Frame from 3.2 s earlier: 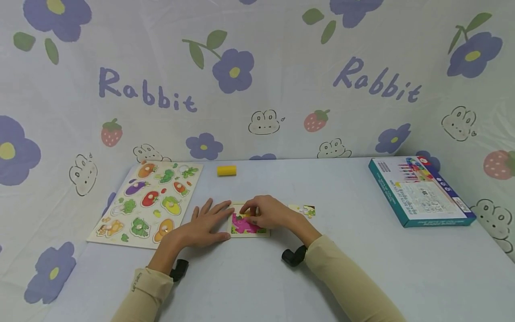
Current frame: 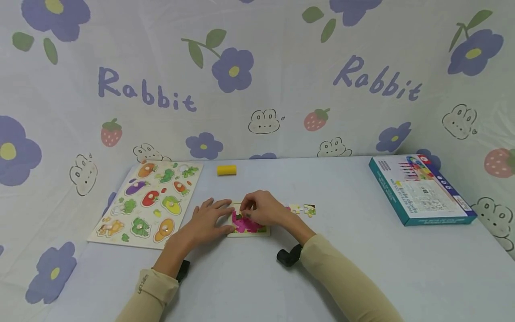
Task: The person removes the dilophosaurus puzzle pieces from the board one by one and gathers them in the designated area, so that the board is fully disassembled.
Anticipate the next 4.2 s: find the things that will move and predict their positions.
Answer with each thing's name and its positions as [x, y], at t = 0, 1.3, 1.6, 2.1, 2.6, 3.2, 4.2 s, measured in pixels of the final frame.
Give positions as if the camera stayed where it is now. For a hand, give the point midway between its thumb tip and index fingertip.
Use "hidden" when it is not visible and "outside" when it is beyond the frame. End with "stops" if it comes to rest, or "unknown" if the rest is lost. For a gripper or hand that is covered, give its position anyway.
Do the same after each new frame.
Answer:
pink puzzle piece with dinosaur neck: [238, 217] [237, 218] [238, 218] [240, 215] [259, 214] [281, 213] [280, 218]
right hand: [248, 208] [248, 210] [249, 209] [252, 208] [269, 205] [290, 208] [287, 211]

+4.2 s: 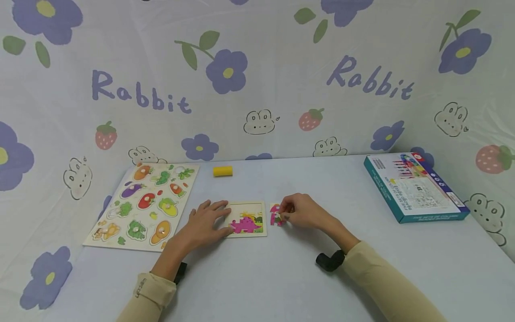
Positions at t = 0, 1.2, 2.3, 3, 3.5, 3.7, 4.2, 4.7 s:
right hand: [284, 211] [282, 218] [255, 208] [253, 209] [252, 208] [251, 206] [251, 204] [255, 203]

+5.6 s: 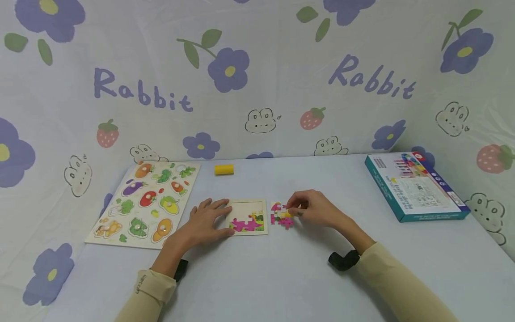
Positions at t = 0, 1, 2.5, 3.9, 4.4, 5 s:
right hand: [290, 207] [293, 208] [269, 211] [264, 212] stops

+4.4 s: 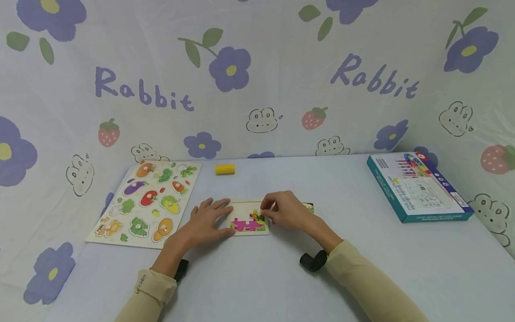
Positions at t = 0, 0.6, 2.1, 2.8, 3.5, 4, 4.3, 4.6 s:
green and yellow puzzle piece: [257, 216] [257, 216] [297, 215] [311, 220] stops
right hand: [265, 209] [266, 208] [300, 208] [314, 212] [312, 211] [312, 211] [313, 215] [313, 217]

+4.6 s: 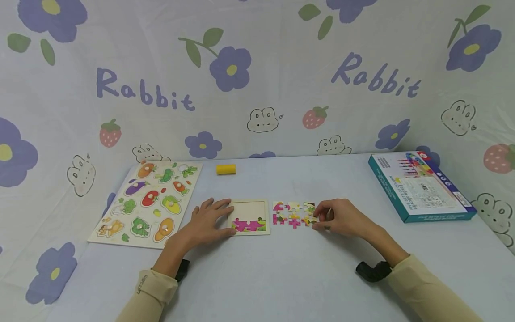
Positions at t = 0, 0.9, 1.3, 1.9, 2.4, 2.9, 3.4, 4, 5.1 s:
pink and green corner puzzle piece: [239, 225] [239, 225] [239, 225] [239, 225] [239, 226] [239, 225] [239, 224] [250, 221] [279, 232]
right hand: [314, 217] [276, 209] [254, 213] [247, 217] [247, 217] [246, 216] [245, 214] [255, 210] [283, 221]

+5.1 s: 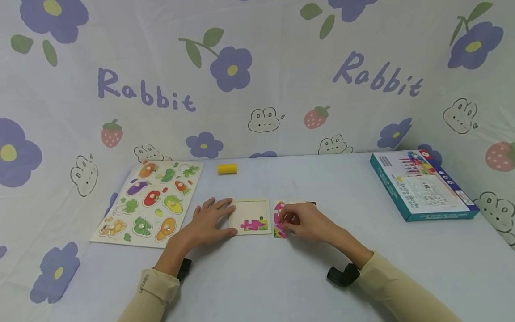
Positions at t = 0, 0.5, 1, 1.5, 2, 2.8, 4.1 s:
right hand: [284, 220] [284, 221] [284, 221] [283, 220] [267, 218] [261, 219] [258, 216]

